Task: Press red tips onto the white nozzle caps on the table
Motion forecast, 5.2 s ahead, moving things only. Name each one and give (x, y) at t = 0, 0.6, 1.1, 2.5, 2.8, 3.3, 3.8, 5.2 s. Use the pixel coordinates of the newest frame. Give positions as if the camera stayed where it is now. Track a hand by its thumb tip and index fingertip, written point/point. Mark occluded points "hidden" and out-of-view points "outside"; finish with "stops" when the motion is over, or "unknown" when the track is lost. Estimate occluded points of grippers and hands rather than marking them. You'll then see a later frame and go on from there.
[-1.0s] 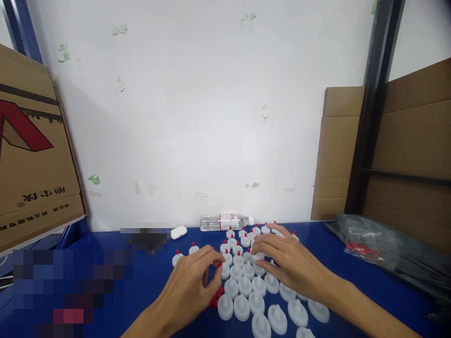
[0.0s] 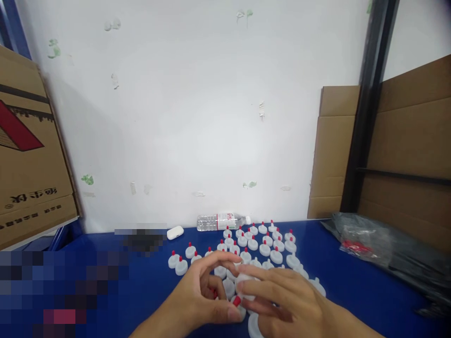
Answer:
white nozzle cap: (245, 286) (239, 299) (237, 297) (260, 250) hidden hidden hidden hidden
small red tip: (237, 301) (238, 318) (237, 315) (257, 245) hidden hidden hidden hidden
white nozzle cap: (256, 267) (256, 267) (256, 267) (256, 267) (256, 267) (256, 253) (245, 266) (255, 257)
small red tip: hidden hidden hidden hidden hidden (211, 270) (229, 267) (250, 255)
left hand: (244, 323)/(241, 264) outside/(261, 300) outside/(261, 306) (209, 277)/(211, 290) (211, 283)/(217, 289) (210, 269)/(215, 276) (226, 267)/(235, 271) (215, 263)/(224, 263)
right hand: (257, 300)/(246, 315) (249, 317)/(235, 314) (248, 311)/(238, 316) (261, 255)/(256, 261) (261, 251)/(255, 255) (260, 247)/(258, 252) (250, 269)/(241, 268) (254, 256)/(250, 255)

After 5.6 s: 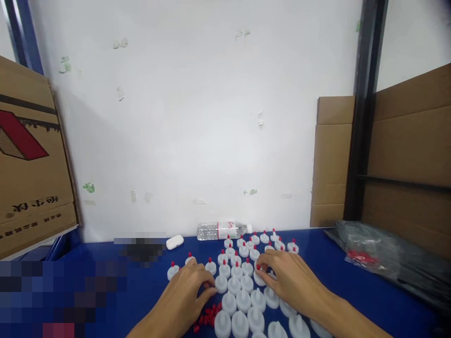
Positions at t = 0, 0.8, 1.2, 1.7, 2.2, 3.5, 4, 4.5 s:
white nozzle cap: (221, 283) (221, 283) (221, 283) (222, 287) (239, 295) (210, 283) (203, 295) (200, 290)
small red tip: hidden (222, 274) (223, 275) (224, 276) hidden (210, 275) hidden hidden
white nozzle cap: hidden hidden hidden hidden hidden (235, 287) (235, 287) (237, 272)
left hand: (211, 289)/(213, 293) (218, 276)/(226, 276) (223, 273)/(227, 278) (222, 277)/(227, 279) (238, 312)/(249, 311) (210, 274)/(216, 269) (209, 282)/(215, 288) (215, 293)/(218, 301)
right hand: (262, 268)/(261, 272) (261, 268)/(258, 268) (259, 261)/(256, 267) (256, 264)/(254, 272) (236, 326)/(227, 284) (240, 318)/(229, 278) (241, 331)/(230, 284) (244, 301)/(233, 267)

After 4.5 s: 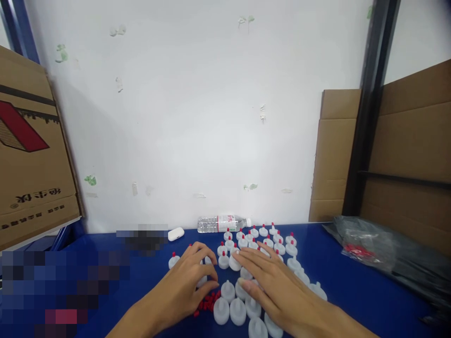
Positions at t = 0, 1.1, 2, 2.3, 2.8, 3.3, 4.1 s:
white nozzle cap: (235, 262) (241, 286) (237, 312) (232, 310) (233, 287) (230, 276) (216, 276)
small red tip: hidden (220, 258) hidden hidden hidden (224, 269) (215, 267)
left hand: (214, 282)/(217, 289) (220, 256)/(221, 265) (240, 337)/(245, 284) (241, 332)/(242, 303) (240, 292)/(240, 276) (230, 273)/(231, 276) (209, 272)/(217, 272)
right hand: (242, 289)/(232, 257) (246, 287)/(240, 293) outside/(227, 333) outside (243, 302)/(236, 304) (246, 293)/(248, 289) (245, 282)/(238, 273)

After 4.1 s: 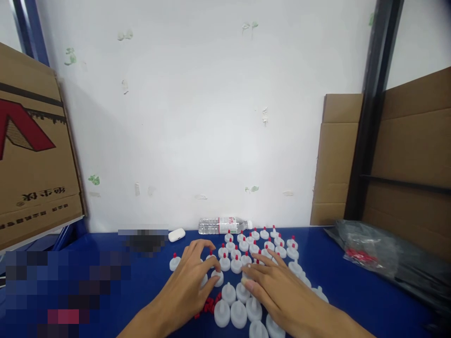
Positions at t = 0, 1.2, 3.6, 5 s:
white nozzle cap: (247, 279) (249, 292) (237, 298) (247, 269)
small red tip: hidden (217, 265) (234, 319) hidden
left hand: (210, 274)/(218, 274) (214, 264)/(218, 269) (251, 337)/(236, 331) (203, 294)/(207, 304)
right hand: (247, 285)/(239, 275) (241, 303)/(240, 291) unknown

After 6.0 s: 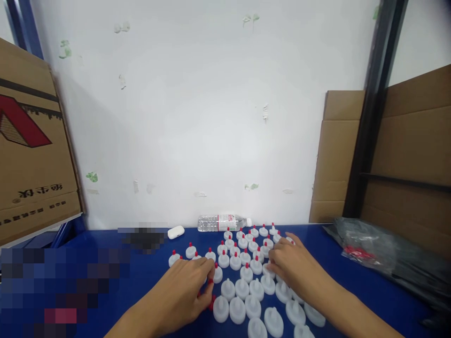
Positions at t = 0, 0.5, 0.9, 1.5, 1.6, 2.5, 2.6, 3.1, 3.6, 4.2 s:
white nozzle cap: (268, 269) (269, 260) (265, 261) (240, 284) (240, 284) (243, 295) (243, 295) (240, 294) (249, 243) (269, 260)
small red tip: hidden (212, 278) hidden hidden hidden (232, 293) (232, 292) (229, 290) (249, 268) (264, 250)
left hand: (208, 282)/(212, 285) (210, 281)/(213, 284) (213, 271)/(221, 275) (227, 279)/(236, 277) (228, 278)/(237, 277) (233, 293)/(232, 308) (234, 292)/(230, 310) (232, 290)/(228, 307) (209, 259)/(205, 273) (209, 287)/(209, 291)
right hand: (270, 261)/(275, 266) (272, 257)/(269, 260) (261, 257)/(264, 264) (244, 297)/(240, 296) (245, 295)/(240, 295) (248, 302)/(250, 315) (248, 300)/(251, 315) (249, 296)/(249, 313) (261, 253)/(245, 241) (269, 253)/(262, 254)

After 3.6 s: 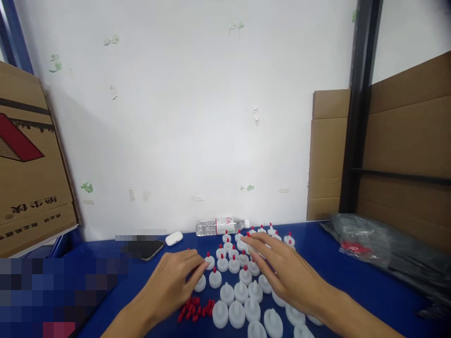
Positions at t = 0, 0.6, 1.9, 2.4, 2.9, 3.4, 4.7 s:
white nozzle cap: (245, 246) (266, 261) (268, 269) stops
small red tip: (246, 271) (262, 252) (269, 261) stops
white nozzle cap: (290, 265) (290, 265) (290, 265) (290, 265) (287, 263) (269, 245) (237, 281)
small red tip: hidden hidden hidden hidden (208, 298) (211, 281) hidden
left hand: (206, 264)/(202, 279) (207, 294)/(208, 298) (210, 297)/(215, 302) (214, 302)/(216, 312) (212, 302)/(216, 310) (210, 282)/(214, 288) (220, 283)/(235, 281)
right hand: (256, 256)/(240, 244) (265, 255)/(259, 255) (288, 257)/(294, 259) (295, 259)/(291, 257) (296, 263)/(291, 256) (274, 248)/(271, 241) (244, 289)/(231, 267)

